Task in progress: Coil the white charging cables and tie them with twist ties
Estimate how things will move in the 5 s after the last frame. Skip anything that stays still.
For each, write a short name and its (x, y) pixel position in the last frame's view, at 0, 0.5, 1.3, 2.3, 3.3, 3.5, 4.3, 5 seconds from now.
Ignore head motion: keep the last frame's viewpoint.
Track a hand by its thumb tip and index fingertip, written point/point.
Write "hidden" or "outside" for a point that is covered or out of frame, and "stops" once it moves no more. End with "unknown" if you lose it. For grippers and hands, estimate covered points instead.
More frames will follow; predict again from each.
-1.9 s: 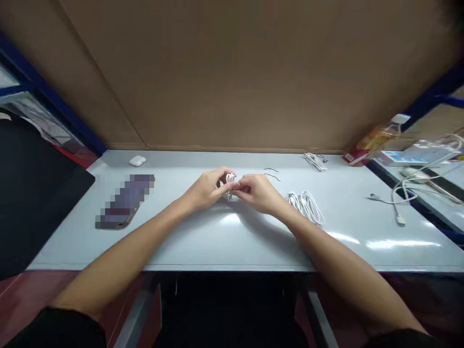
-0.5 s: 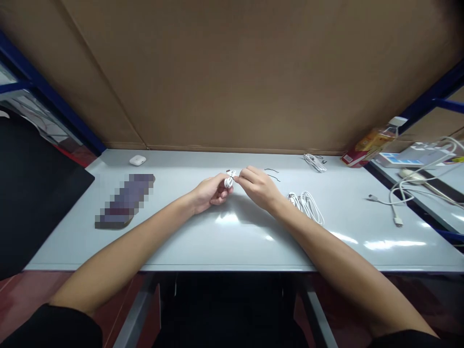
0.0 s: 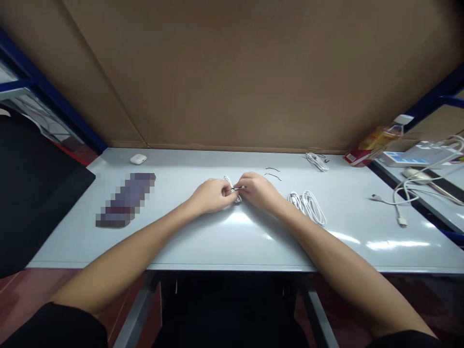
white charging cable: (233, 189) (229, 187) (218, 175) stops
white charging cable: (298, 203) (298, 203) (298, 203) (254, 208) (251, 208) (251, 206) (247, 189) (241, 195)
left hand: (236, 194)/(225, 200) (235, 196)/(233, 191) (217, 186)/(220, 181) (247, 204)/(248, 201) (245, 207)/(242, 204) (243, 207)/(245, 207) (220, 163)/(228, 155) (243, 194)/(238, 186)
right hand: (240, 189)/(234, 192) (244, 184)/(238, 180) (292, 191)/(280, 174) (252, 188)/(246, 188) (251, 204)/(249, 201) (252, 202)/(248, 197) (269, 171)/(267, 165) (241, 193)/(241, 185)

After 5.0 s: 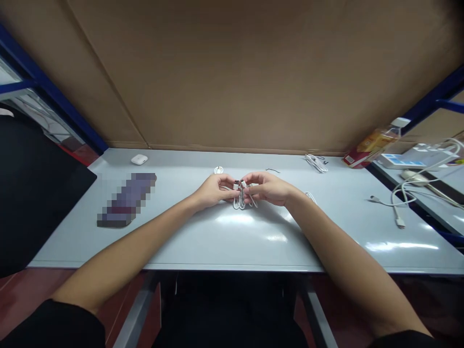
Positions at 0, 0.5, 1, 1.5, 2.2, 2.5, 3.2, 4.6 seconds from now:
left hand: (243, 195)/(238, 187) (246, 197)/(238, 195) (237, 184)/(232, 172) (222, 173)/(216, 168) (224, 175)/(218, 170) (226, 177)/(219, 171) (234, 189)/(243, 189) (237, 203)/(241, 190)
right hand: (242, 194)/(242, 186) (242, 197)/(246, 190) (253, 179)/(254, 178) (279, 171)/(285, 166) (278, 167)/(283, 167) (275, 165)/(277, 165) (250, 187)/(256, 185) (245, 196)/(239, 191)

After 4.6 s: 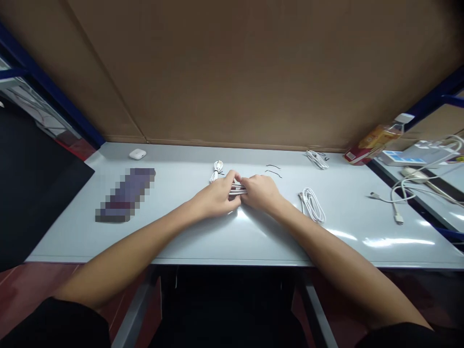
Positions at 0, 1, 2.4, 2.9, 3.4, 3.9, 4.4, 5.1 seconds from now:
white charging cable: (238, 189) (243, 191) (238, 177) (227, 170) (238, 175) (239, 179) (240, 178) (242, 181)
black twist tie: (273, 172) (273, 172) (259, 156) (230, 175) (234, 185) hidden hidden hidden
left hand: (238, 199)/(242, 185) (235, 196)/(234, 195) (242, 181)/(238, 192) (230, 170)/(226, 182) (240, 171)/(226, 191) (242, 177)/(227, 194) (246, 181)/(248, 182) (249, 185)/(237, 194)
right hand: (245, 192)/(240, 186) (247, 193)/(248, 194) (268, 157)/(270, 160) (239, 179)/(237, 182) (234, 197)/(226, 182) (236, 194)/(229, 179) (232, 196)/(228, 175) (232, 197)/(230, 179)

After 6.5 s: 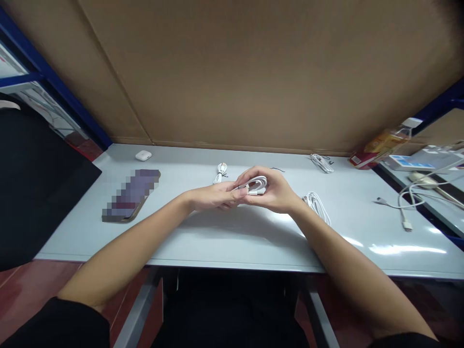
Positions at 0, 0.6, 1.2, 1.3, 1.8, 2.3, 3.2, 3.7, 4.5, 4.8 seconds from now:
white charging cable: (249, 187) (251, 181) (248, 179) (244, 178) (242, 179) (244, 180) (246, 178) (244, 182) (245, 172) (243, 167)
left hand: (254, 191)/(239, 198) (253, 179)/(246, 191) (248, 174)/(241, 179) (248, 174)/(237, 173) (244, 176)/(238, 175) (247, 176)/(238, 177) (244, 188)/(248, 173) (248, 189)/(249, 178) (246, 174)/(244, 187) (246, 169)/(245, 177)
right hand: (239, 198)/(241, 188) (240, 195)/(243, 179) (243, 190)/(247, 177) (241, 187)/(248, 177) (239, 184)/(240, 172) (242, 188)/(237, 179) (244, 183)/(245, 173) (244, 186)/(246, 181) (252, 161)/(253, 158) (251, 164)/(247, 180)

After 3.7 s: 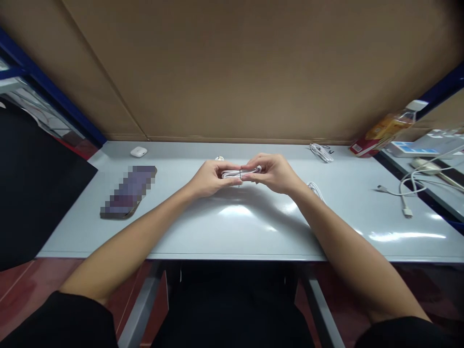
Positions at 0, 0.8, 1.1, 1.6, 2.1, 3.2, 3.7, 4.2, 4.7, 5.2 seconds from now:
white charging cable: (241, 174) (240, 164) (239, 158) (235, 158) (238, 159) (240, 159) (237, 170) (236, 165) (229, 177) (238, 171)
black twist tie: (240, 176) (239, 169) hidden hidden hidden hidden (239, 170) (241, 167) (236, 175) (238, 173)
left hand: (244, 181)/(245, 170) (242, 166)/(241, 180) (241, 161)/(242, 169) (239, 159)/(239, 167) (240, 161)/(243, 171) (241, 163)/(242, 163) (240, 170)/(236, 164) (235, 170)/(238, 173) (243, 170)/(226, 178) (239, 171)/(237, 179)
right hand: (241, 179)/(242, 173) (247, 152)/(249, 149) (246, 155)/(243, 172) (235, 168)/(237, 166) (241, 170)/(238, 172) (239, 168)/(245, 178) (248, 172)/(249, 182) (245, 172)/(251, 179) (239, 178)/(251, 188) (247, 164)/(246, 176)

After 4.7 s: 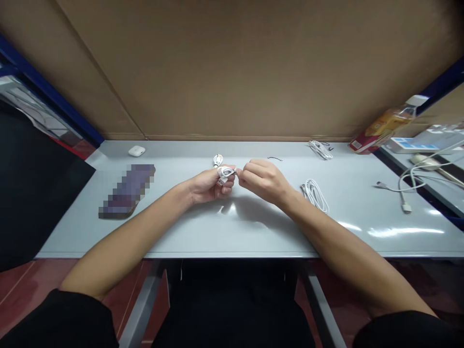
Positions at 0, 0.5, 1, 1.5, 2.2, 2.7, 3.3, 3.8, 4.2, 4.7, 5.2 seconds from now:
white charging cable: (227, 175) (236, 169) (235, 167) (235, 168) (235, 172) (228, 166) (225, 164) stops
white charging cable: (314, 194) (314, 194) (314, 194) (314, 194) (314, 194) (314, 194) (276, 198) (250, 199) (251, 202) stops
black twist tie: (234, 173) (237, 171) (239, 168) (237, 167) hidden hidden hidden (226, 164) stops
left hand: (241, 168)/(225, 177) (238, 169)/(236, 177) (238, 168)/(239, 172) (238, 163)/(237, 167) (238, 181)/(240, 180) (228, 175)/(231, 173) (243, 188)/(248, 187) (247, 197)/(252, 194) (247, 197)/(252, 198) (247, 199)/(246, 200) (244, 197)/(245, 199)
right hand: (237, 176)/(249, 186) (246, 162)/(245, 174) (242, 168)/(249, 182) (243, 170)/(247, 178) (287, 146)/(290, 146) (286, 148)/(290, 151) (266, 187)/(272, 189) (258, 189)/(251, 186) (255, 193)/(255, 189) (252, 191)/(253, 186) (252, 192)/(252, 190)

